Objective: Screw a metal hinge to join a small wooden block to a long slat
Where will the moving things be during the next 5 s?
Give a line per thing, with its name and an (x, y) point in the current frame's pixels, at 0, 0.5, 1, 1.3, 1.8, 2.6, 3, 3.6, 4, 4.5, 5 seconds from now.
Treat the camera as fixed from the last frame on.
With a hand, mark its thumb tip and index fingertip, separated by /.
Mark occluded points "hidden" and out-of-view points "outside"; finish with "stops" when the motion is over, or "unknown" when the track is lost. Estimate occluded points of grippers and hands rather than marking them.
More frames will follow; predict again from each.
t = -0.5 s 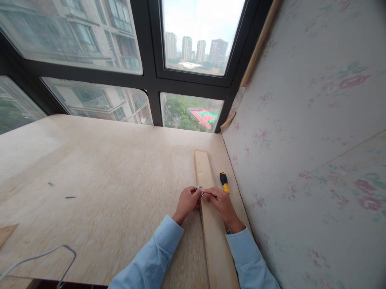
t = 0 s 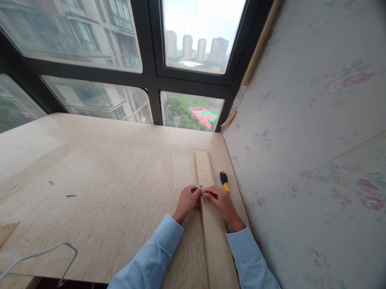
yellow and black screwdriver: (226, 185) (227, 187) (228, 179) (228, 182) (227, 185) (222, 187) (221, 187) (219, 188) (217, 190) (207, 184) (207, 180)
right hand: (204, 192)/(201, 191) (224, 189)/(225, 186) (230, 181)/(229, 175) (231, 184)/(231, 177) (226, 187)/(230, 178) (221, 189)/(222, 180) (221, 189)/(223, 180) (219, 191)/(221, 182) (215, 192)/(217, 185) (213, 181)/(211, 166) (204, 181)/(209, 160)

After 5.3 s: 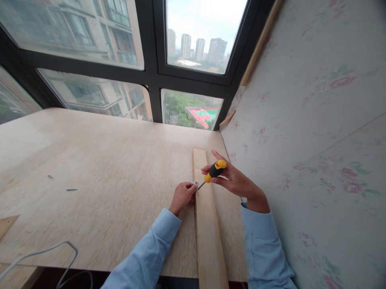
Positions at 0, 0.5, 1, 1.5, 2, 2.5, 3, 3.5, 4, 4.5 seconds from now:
right hand: (211, 180)/(211, 150) (210, 182)/(218, 146) (207, 180)/(216, 150) (208, 182)/(210, 154) (209, 184)/(205, 162) (209, 183)/(207, 155) (209, 183)/(203, 169) (208, 186)/(202, 174) (203, 183)/(208, 177) (203, 184)/(206, 177)

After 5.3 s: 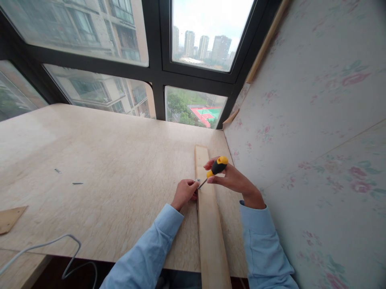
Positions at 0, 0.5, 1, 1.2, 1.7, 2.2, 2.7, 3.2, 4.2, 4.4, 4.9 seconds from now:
right hand: (206, 181)/(208, 168) (205, 180)/(211, 169) (205, 180)/(215, 171) (213, 183)/(210, 163) (210, 187)/(210, 168) (211, 184)/(210, 171) (211, 184)/(213, 166) (209, 183)/(214, 167) (206, 180)/(215, 172) (209, 186)/(208, 164) (204, 182)/(212, 172)

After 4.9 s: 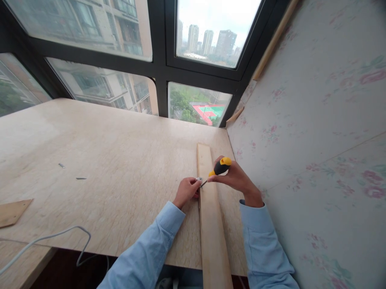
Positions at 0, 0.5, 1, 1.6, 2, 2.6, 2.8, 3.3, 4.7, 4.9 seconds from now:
yellow and black screwdriver: (215, 172) (215, 176) (218, 172) (217, 172) (216, 172) (216, 173) (215, 172) (216, 173) (225, 162) (219, 163)
right hand: (207, 181)/(215, 171) (213, 184)/(211, 175) (216, 182)/(211, 161) (212, 182)/(211, 159) (211, 180)/(216, 170) (211, 183)/(214, 174) (205, 180)/(216, 170) (214, 182)/(216, 171) (220, 168)/(223, 158) (215, 170)/(218, 160)

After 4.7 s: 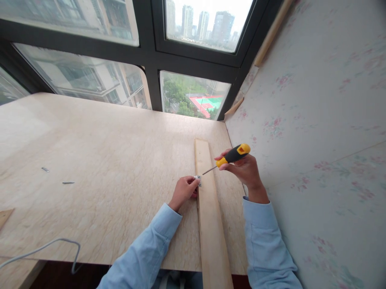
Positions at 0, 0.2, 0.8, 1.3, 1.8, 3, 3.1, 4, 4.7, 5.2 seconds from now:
yellow and black screwdriver: (224, 161) (218, 162) (216, 164) (217, 167) (219, 170) (220, 168) (219, 167) (215, 164) stops
right hand: (219, 168)/(222, 157) (213, 170)/(216, 159) (212, 171)/(214, 159) (216, 172)/(211, 159) (219, 176)/(213, 159) (220, 175)/(215, 157) (217, 174)/(215, 156) (216, 170)/(212, 147) (214, 171)/(208, 157) (215, 167)/(214, 149)

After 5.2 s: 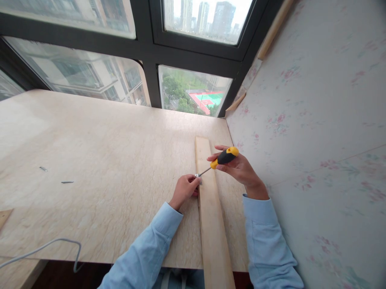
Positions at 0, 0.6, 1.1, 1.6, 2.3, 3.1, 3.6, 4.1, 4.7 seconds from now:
yellow and black screwdriver: (217, 162) (229, 159) (231, 172) stops
small metal hinge: (198, 177) (198, 177) (200, 177) (201, 177) (200, 181) (191, 184) (194, 188) (193, 191) (192, 194)
small flat wooden block: (4, 217) (4, 217) (4, 217) (4, 217) (4, 217) (4, 217) (4, 217) (4, 217) (16, 218)
left hand: (201, 179)/(201, 183) (202, 182)/(202, 184) (205, 180)/(203, 180) (204, 181)/(203, 184) (199, 177)/(201, 182) (198, 179)/(202, 182) (168, 189)/(172, 189) (35, 218)/(30, 194) outside
right hand: (217, 166)/(216, 148) (222, 156)/(225, 146) (227, 169)/(230, 164) (226, 169)/(230, 165) (226, 165)/(231, 162) (201, 183)/(197, 174) (198, 185)/(197, 177) (188, 184)/(185, 175) (86, 197)/(78, 192)

